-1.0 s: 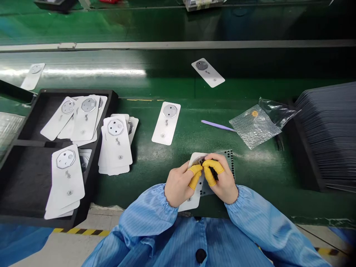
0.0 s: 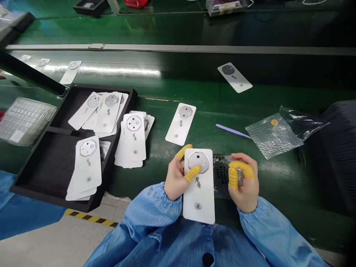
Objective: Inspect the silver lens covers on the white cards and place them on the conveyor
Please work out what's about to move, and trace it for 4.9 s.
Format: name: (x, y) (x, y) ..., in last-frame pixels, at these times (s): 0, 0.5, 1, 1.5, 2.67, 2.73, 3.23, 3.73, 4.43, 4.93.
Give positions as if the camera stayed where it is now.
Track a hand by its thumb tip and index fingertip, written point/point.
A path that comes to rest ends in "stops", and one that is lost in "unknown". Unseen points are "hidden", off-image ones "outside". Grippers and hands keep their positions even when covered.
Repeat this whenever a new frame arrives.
white card with silver lens cover: (199, 185) (215, 189) (215, 187) (216, 184) (133, 134) (130, 136) (133, 134) stops
white card with silver lens cover: (235, 77) (235, 77) (235, 77) (235, 77) (269, 69) (262, 71) (258, 73) (166, 174) (201, 186) (201, 186)
clear sheet of black dot stickers: (225, 177) (225, 177) (225, 177) (225, 177) (225, 177) (225, 177) (225, 177) (226, 175) (223, 186) (227, 178)
left hand: (204, 167)/(188, 147) (218, 190)/(215, 160) (222, 205)/(218, 166) (219, 201)/(219, 165) (128, 137)/(125, 128) (125, 143)/(122, 131) (179, 160)/(166, 136) (175, 170)/(176, 163) (210, 186)/(213, 176) (205, 183)/(211, 180)
right hand: (230, 170)/(229, 164) (229, 177)/(221, 166) (223, 194)/(217, 180) (224, 196)/(220, 176) (261, 86)/(274, 70) (263, 77)/(277, 63) (255, 74)/(257, 84) (226, 194)/(220, 184) (217, 184)/(211, 178) (213, 178)/(210, 173)

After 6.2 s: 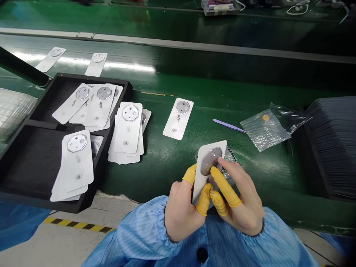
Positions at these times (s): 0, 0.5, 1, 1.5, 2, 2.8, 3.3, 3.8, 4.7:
white card with silver lens cover: (207, 174) (206, 175) (206, 185) (204, 182) (175, 173) (201, 186) (185, 170) (203, 174) (202, 169)
clear sheet of black dot stickers: (229, 159) (229, 159) (229, 159) (229, 159) (232, 166) (223, 163) (216, 171) (227, 159) (227, 159)
left hand: (210, 189)/(210, 166) (209, 187)/(208, 177) (210, 179)/(209, 175) (209, 176)/(208, 172) (179, 157)/(173, 147) (205, 177)/(208, 175) (188, 169)/(177, 140) (203, 185)/(201, 188) (204, 187)/(201, 185)
right hand: (214, 193)/(211, 174) (213, 190)/(206, 184) (217, 182)/(221, 170) (216, 183)/(222, 167) (225, 176)/(224, 166) (215, 179)/(209, 171) (218, 163)/(215, 160) (213, 184)/(208, 170) (204, 191)/(204, 164)

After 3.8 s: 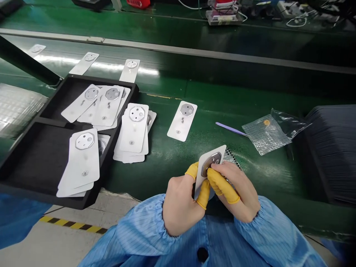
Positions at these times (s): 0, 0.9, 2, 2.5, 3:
white card with silver lens cover: (207, 174) (206, 170) (206, 187) (133, 134) (135, 133)
left hand: (207, 185)/(205, 188) (208, 187)/(205, 185) (201, 172)/(200, 182) (136, 124)/(134, 126) (128, 125)/(126, 124)
right hand: (217, 184)/(212, 170) (208, 191)/(209, 164) (212, 180)/(216, 162) (152, 143)/(158, 126) (137, 107)/(141, 105)

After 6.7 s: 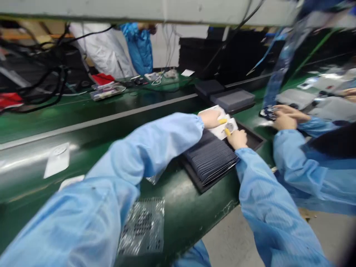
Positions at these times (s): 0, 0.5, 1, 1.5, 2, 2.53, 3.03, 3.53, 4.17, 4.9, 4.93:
stack of white cards: (221, 125) (212, 131) (212, 131) hidden hidden hidden hidden hidden hidden hidden hidden
white card with silver lens cover: (57, 159) (57, 159) (57, 159) (57, 159) (57, 159) (102, 141) (81, 148) (131, 232) (108, 242) (59, 255) (56, 255)
clear sheet of black dot stickers: (143, 226) (143, 226) (130, 235) (123, 231) (122, 228) (114, 232) (114, 232) (114, 232) (114, 232) (124, 224) (124, 222)
white card with silver lens cover: (71, 183) (71, 183) (71, 183) (71, 183) (64, 204) (77, 194) stops
left hand: (225, 123)/(220, 119) (99, 253)/(106, 240) (107, 260)/(118, 249) (102, 255)/(120, 243) (81, 234)/(75, 218) (78, 155)/(68, 152) (55, 165)/(63, 163) outside/(97, 249) outside/(76, 252) outside/(7, 260) outside/(20, 253)

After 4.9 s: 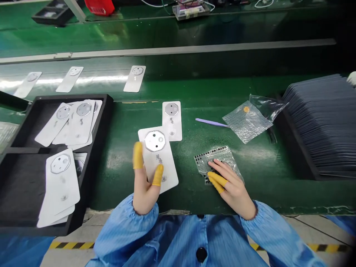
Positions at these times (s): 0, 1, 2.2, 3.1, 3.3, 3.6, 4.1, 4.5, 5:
white card with silver lens cover: (158, 159) (199, 173) (179, 177) (188, 176) (190, 177) (193, 175) (195, 184) (195, 181) (136, 175)
left hand: (166, 167)/(150, 147) (203, 176)/(207, 170) (181, 186)/(175, 163) (195, 199)/(191, 169) (194, 200)/(195, 180) (199, 189)/(193, 174) (192, 172)/(194, 169) (185, 157)/(189, 157) (131, 141)/(139, 149)
right hand: (214, 180)/(208, 171) (212, 178)/(205, 173) (213, 162)/(210, 158) (195, 192)/(188, 172) (192, 190)/(190, 168) (196, 179)/(194, 157) (207, 175)/(217, 149) (205, 181)/(213, 147) (207, 172)/(204, 157)

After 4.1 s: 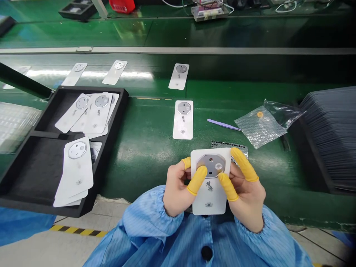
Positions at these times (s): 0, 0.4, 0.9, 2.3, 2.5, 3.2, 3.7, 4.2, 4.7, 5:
white card with silver lens cover: (210, 182) (209, 179) (149, 168) (141, 134) stops
white card with silver lens cover: (179, 76) (179, 76) (179, 76) (179, 76) (179, 76) (214, 64) (218, 67) (247, 163) (230, 164) (229, 164)
clear sheet of black dot stickers: (229, 154) (229, 154) (233, 162) (225, 165) (227, 167) stops
left hand: (208, 169)/(208, 167) (201, 155)/(203, 155) (146, 135)/(153, 143) (211, 180)/(217, 177) (190, 165)/(187, 157) (216, 72)/(206, 64) (204, 97)/(203, 82) (225, 185)/(221, 161) (222, 193)/(226, 174) (228, 194)/(223, 162)
right hand: (221, 175)/(234, 150) (219, 179)/(230, 148) (217, 172)/(216, 157) (218, 176)/(215, 169) (218, 175)/(216, 169) (227, 174)/(226, 169) (241, 168)/(244, 162) (232, 173)/(234, 163) (226, 184)/(225, 168) (222, 183)/(224, 164)

